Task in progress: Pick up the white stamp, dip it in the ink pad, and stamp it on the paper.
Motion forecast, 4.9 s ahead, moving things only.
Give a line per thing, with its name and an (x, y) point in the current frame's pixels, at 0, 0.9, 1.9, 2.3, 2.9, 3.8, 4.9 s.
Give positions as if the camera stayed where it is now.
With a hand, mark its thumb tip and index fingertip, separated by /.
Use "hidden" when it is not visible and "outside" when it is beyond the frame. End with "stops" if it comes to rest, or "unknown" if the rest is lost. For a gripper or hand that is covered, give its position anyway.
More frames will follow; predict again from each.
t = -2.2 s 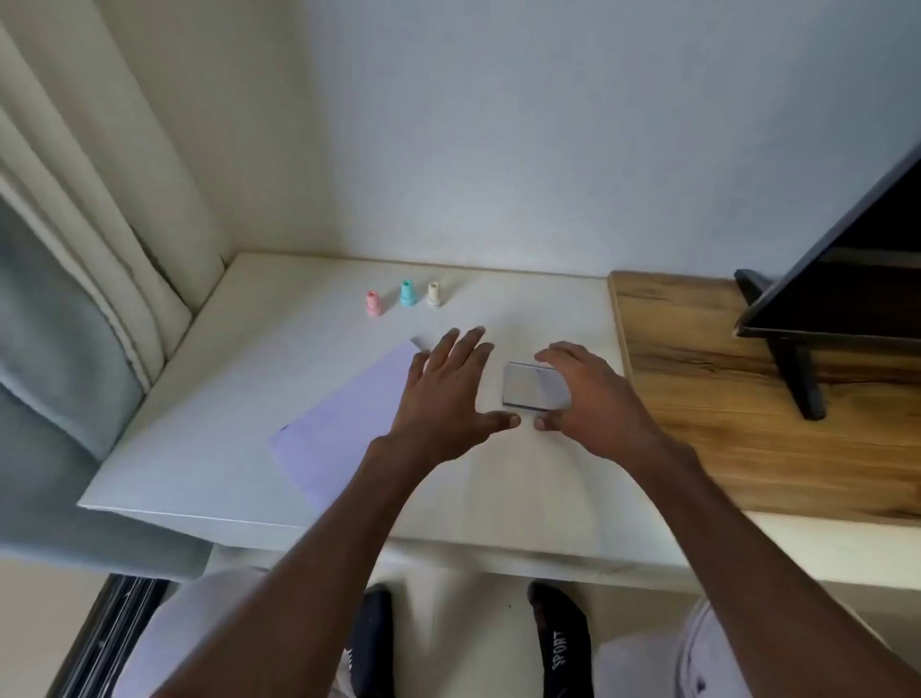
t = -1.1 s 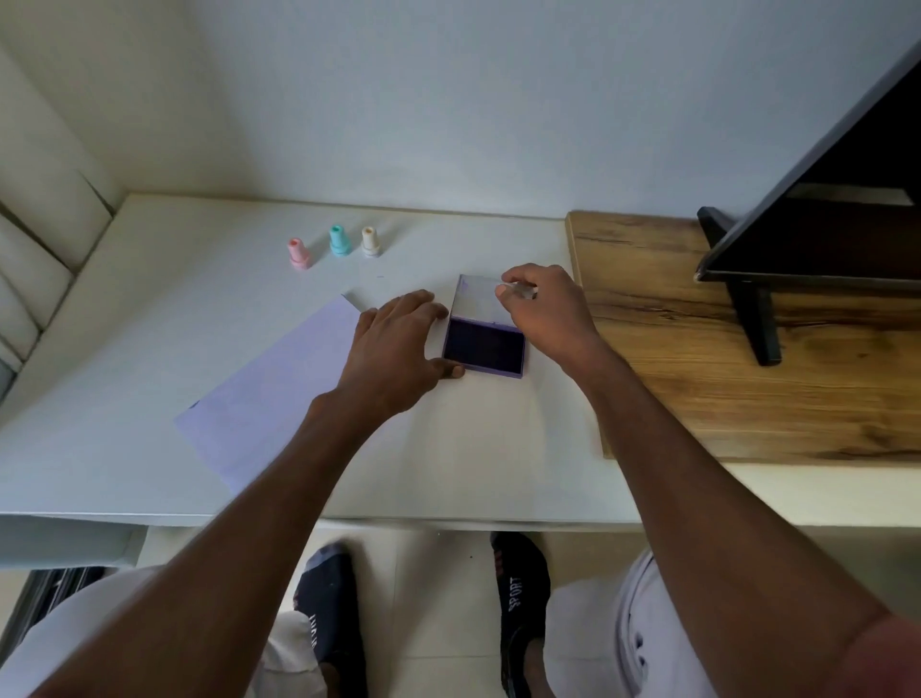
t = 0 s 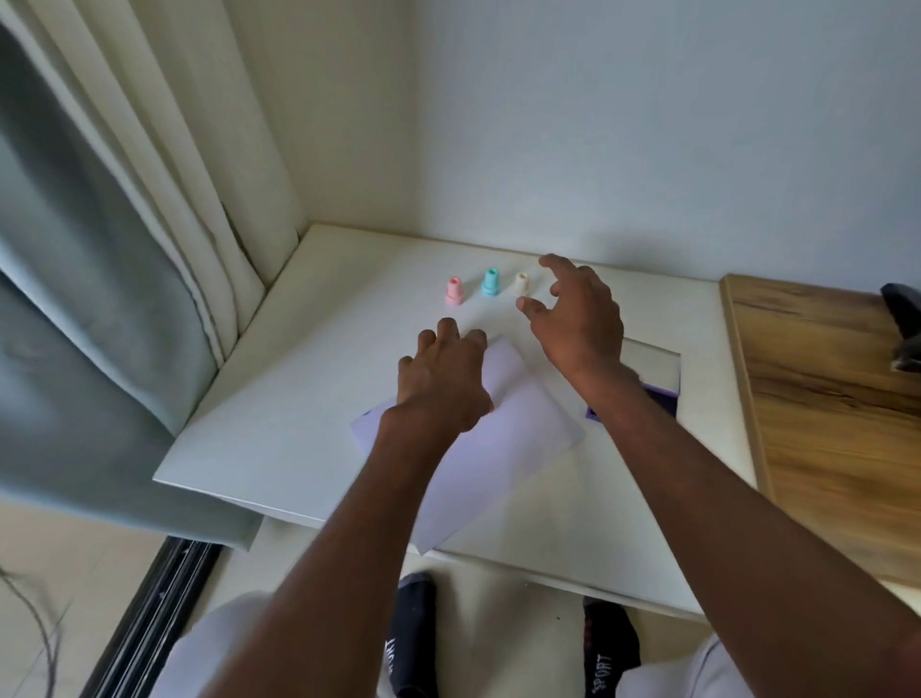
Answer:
white stamp: (521, 284) (572, 346) (632, 392) (609, 398) (608, 397) (461, 368) (402, 434)
white stamp cap: (521, 292) hidden (567, 415) (560, 430) (554, 390) hidden hidden
left hand: (483, 399)/(476, 345) (592, 344)/(584, 336) (579, 437)/(579, 409) (576, 453)/(575, 427) (561, 411)/(566, 382) (408, 426)/(437, 379) (385, 437)/(375, 395)
right hand: (527, 294)/(547, 260) (600, 347)/(592, 346) (622, 397)/(633, 374) (603, 393)/(615, 373) (610, 391)/(617, 373) (463, 365)/(453, 364) (391, 436)/(387, 436)

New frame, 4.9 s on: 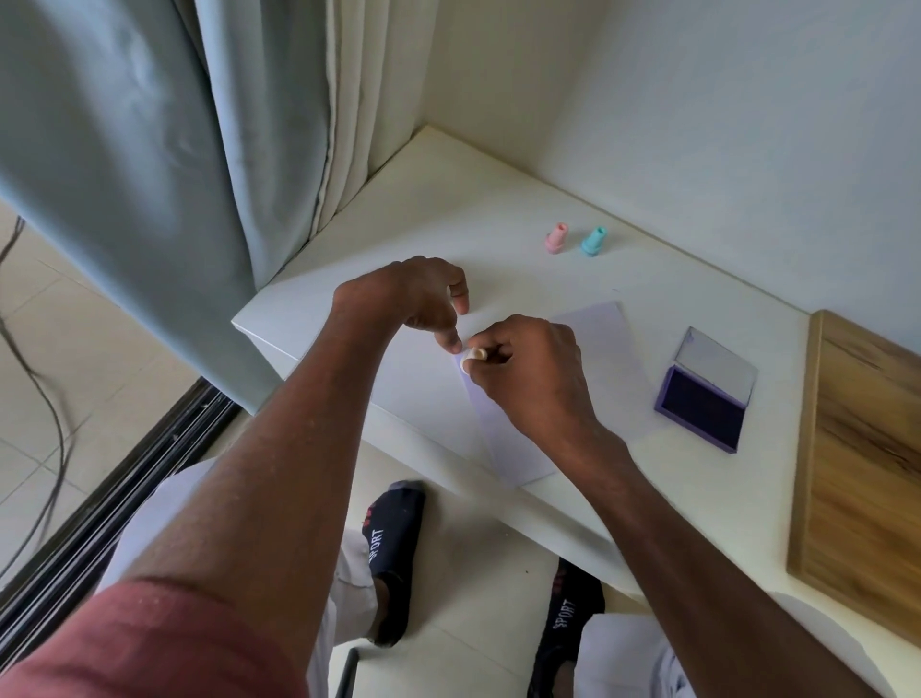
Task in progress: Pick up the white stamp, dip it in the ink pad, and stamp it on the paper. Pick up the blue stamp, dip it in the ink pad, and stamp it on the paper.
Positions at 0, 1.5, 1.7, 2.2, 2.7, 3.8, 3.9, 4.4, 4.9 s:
white stamp: (476, 357) (631, 286) (633, 271) (627, 265) (634, 274) (647, 265) stops
blue stamp: (593, 240) (593, 240) (593, 240) (593, 240) (593, 240) (593, 240) (593, 240) (593, 240) (660, 229)
white stamp cap: hidden (567, 260) (580, 259) (606, 261) (621, 273) (636, 268) hidden hidden hidden
blue stamp cap: (590, 249) (590, 249) (590, 249) (590, 249) (590, 249) (590, 249) (590, 249) (590, 249) (650, 225)
left hand: (460, 355)/(461, 313) (562, 266)/(592, 243) (578, 255)/(584, 248) (604, 252)/(603, 255) (617, 269)/(620, 259) (535, 349)/(580, 307) (527, 345)/(575, 307) (529, 358)/(558, 281) (615, 287)/(587, 266)
right hand: (474, 354)/(470, 353) (636, 279)/(615, 294) (637, 276)/(623, 279) (627, 272)/(633, 255) (634, 284)/(642, 262) (641, 270)/(645, 253) (642, 274)/(644, 252) (620, 241)/(633, 210) (678, 229)/(671, 225)

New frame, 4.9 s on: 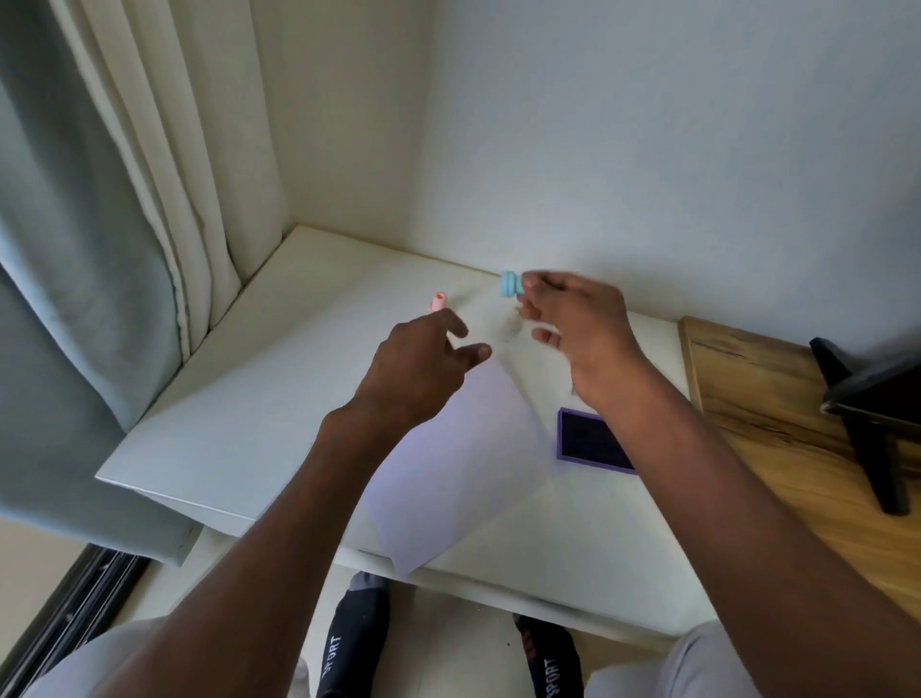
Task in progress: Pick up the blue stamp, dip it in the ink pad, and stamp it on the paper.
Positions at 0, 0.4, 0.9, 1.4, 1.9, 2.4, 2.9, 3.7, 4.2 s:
blue stamp: (517, 285) (577, 384) (618, 405) (590, 436) (590, 438) (583, 434) (586, 435) (561, 316) (541, 329)
blue stamp cap: (507, 284) (566, 372) (548, 410) (510, 443) (512, 442) (513, 440) (518, 439) (528, 313) hidden
left hand: (488, 347)/(463, 331) (576, 386)/(567, 371) (562, 431)/(557, 392) (513, 461)/(548, 427) (514, 460)/(558, 422) (516, 455)/(554, 425) (529, 452)/(544, 428) (529, 325)/(525, 310) (493, 340)/(489, 327)
right hand: (528, 283)/(523, 281) (580, 378)/(569, 389) (610, 414)/(617, 392) (580, 440)/(585, 419) (585, 438)/(592, 412) (573, 448)/(578, 424) (581, 434)/(588, 411) (570, 320)/(553, 309) (551, 334)/(546, 319)

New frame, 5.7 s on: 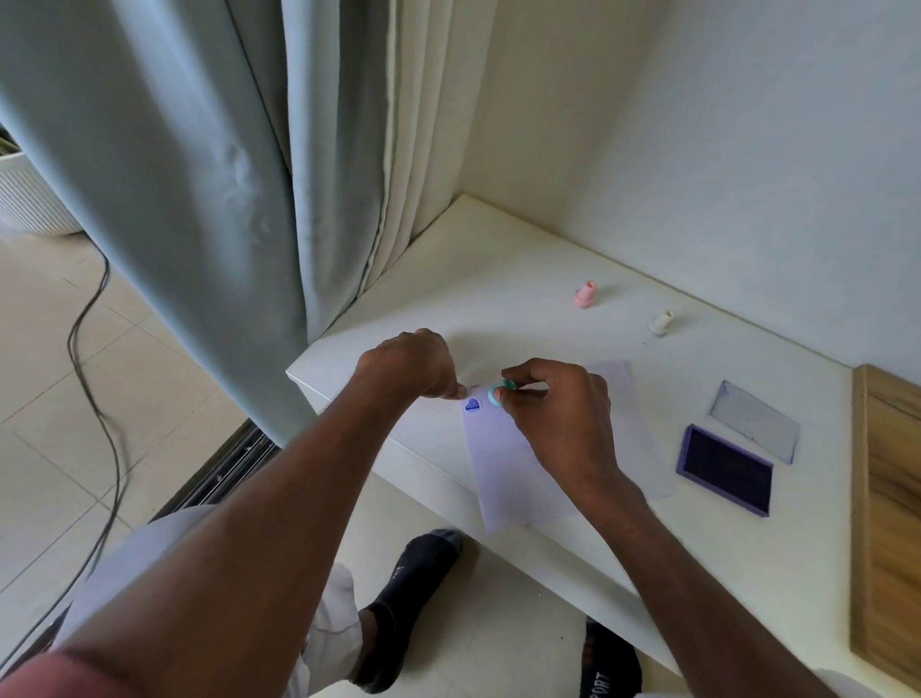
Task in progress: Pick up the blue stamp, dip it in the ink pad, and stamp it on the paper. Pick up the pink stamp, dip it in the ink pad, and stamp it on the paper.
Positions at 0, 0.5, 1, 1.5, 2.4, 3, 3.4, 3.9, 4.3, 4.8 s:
blue stamp: (501, 390) (500, 391) (503, 399) (600, 358) (661, 326) (643, 327) (640, 327) (639, 334) (634, 340) (693, 337)
blue stamp cap: hidden hidden hidden (492, 333) (602, 305) (606, 303) (626, 324) (628, 332) (656, 336) (685, 341)
left hand: (467, 391)/(422, 355) (466, 395)/(432, 360) (477, 405)/(435, 365) (502, 317)/(518, 317) (601, 304)/(607, 280) (611, 307)/(616, 293) (625, 328)/(627, 309) (636, 329)/(631, 322) (657, 340)/(634, 331) (600, 419)/(598, 361)
right hand: (499, 390)/(509, 375) (493, 384)/(504, 368) (487, 398)/(499, 389) (609, 361)/(612, 359) (675, 329)/(649, 333) (661, 328)/(645, 331) (651, 331)/(655, 324) (660, 330)/(654, 329) (648, 349)/(635, 342) (703, 339)/(709, 336)

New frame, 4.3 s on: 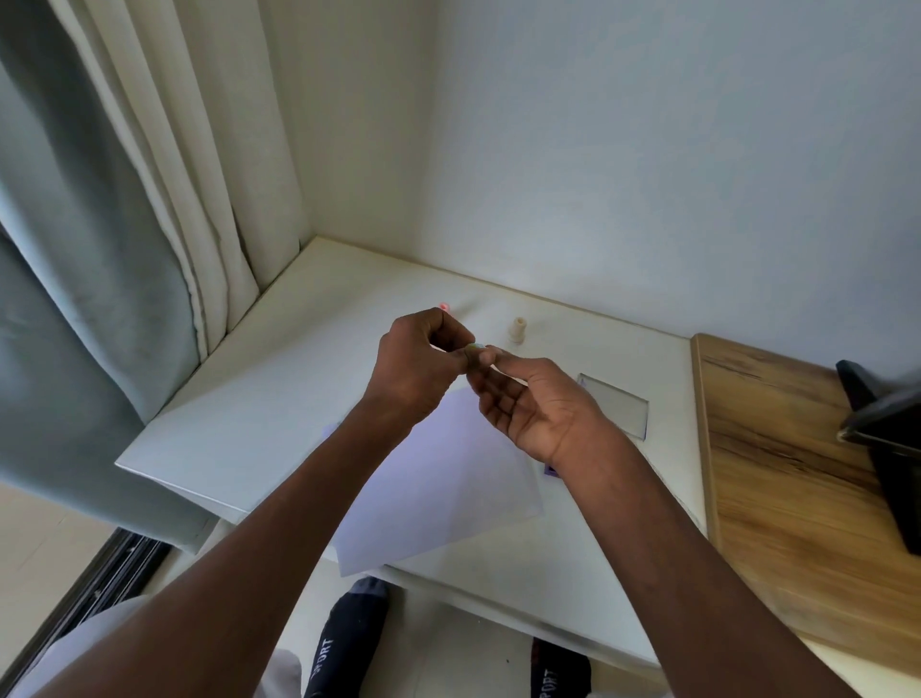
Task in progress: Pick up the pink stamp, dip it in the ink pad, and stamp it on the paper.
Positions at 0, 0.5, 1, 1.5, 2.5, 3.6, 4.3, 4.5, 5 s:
blue stamp: (479, 354) (543, 339) stops
pink stamp: (443, 308) (443, 308) (443, 308) (473, 328) (548, 379) (579, 443) (564, 444) (563, 444) (573, 402)
blue stamp cap: (506, 345) (539, 343) stops
pink stamp cap: (440, 324) (440, 324) (440, 324) hidden hidden (532, 438) (528, 448) (532, 445) hidden
left hand: (490, 352)/(470, 347) (463, 437)/(457, 379) (407, 410)/(404, 365) (366, 406)/(403, 367) (559, 380)/(540, 379) (550, 463)/(541, 436) (546, 474)/(538, 441) (548, 470)/(541, 440) (405, 326)/(403, 299)
right hand: (488, 362)/(480, 356) (548, 340)/(552, 336) (525, 319)/(530, 300) (451, 345)/(430, 314) (560, 384)/(557, 374) (577, 443)/(586, 427) (564, 438)/(579, 421) (563, 441)/(577, 425) (568, 420)/(570, 408)

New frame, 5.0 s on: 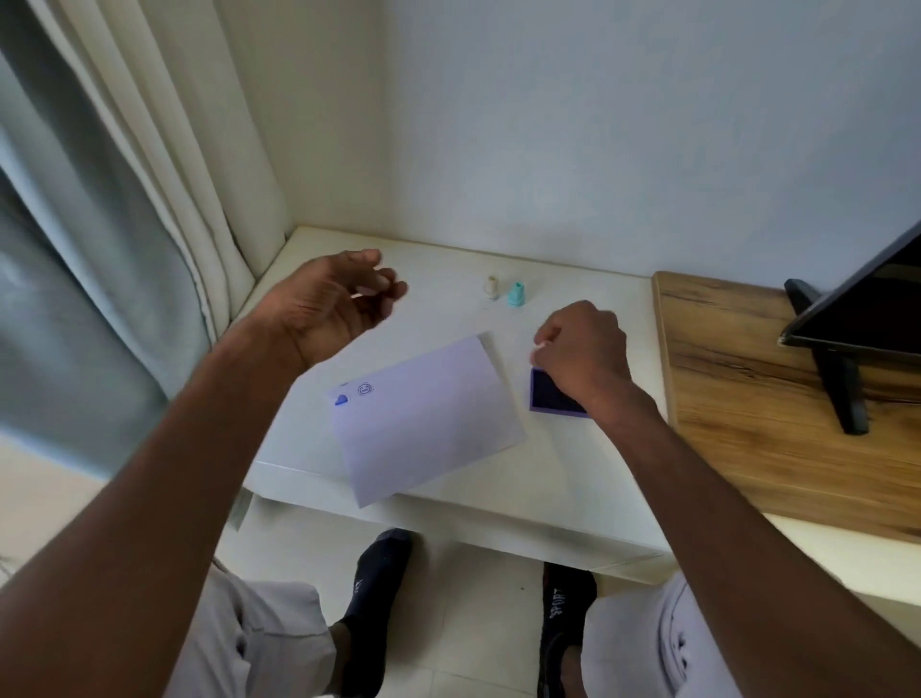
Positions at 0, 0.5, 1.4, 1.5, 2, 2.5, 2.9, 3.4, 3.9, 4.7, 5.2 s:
pink stamp: (545, 343) (397, 359) (374, 375) (371, 382) (370, 385) (435, 339) (470, 318) stops
left hand: (384, 285)/(379, 262) (356, 373)/(311, 369) (347, 383)/(318, 375) (349, 383)/(321, 375) (347, 385)/(320, 378) (351, 336)/(329, 347) (421, 316)/(443, 297) (466, 297)/(458, 299) (467, 302)/(458, 306) (461, 316)/(461, 300) (462, 315)/(451, 302)
right hand: (538, 355)/(540, 345) (395, 359)/(386, 349) (393, 371)/(378, 372) (393, 385)/(377, 384) (398, 396)/(377, 390) (436, 339)/(437, 327) (473, 320)/(477, 310) (479, 310)/(483, 302) (475, 317)/(476, 307) stops

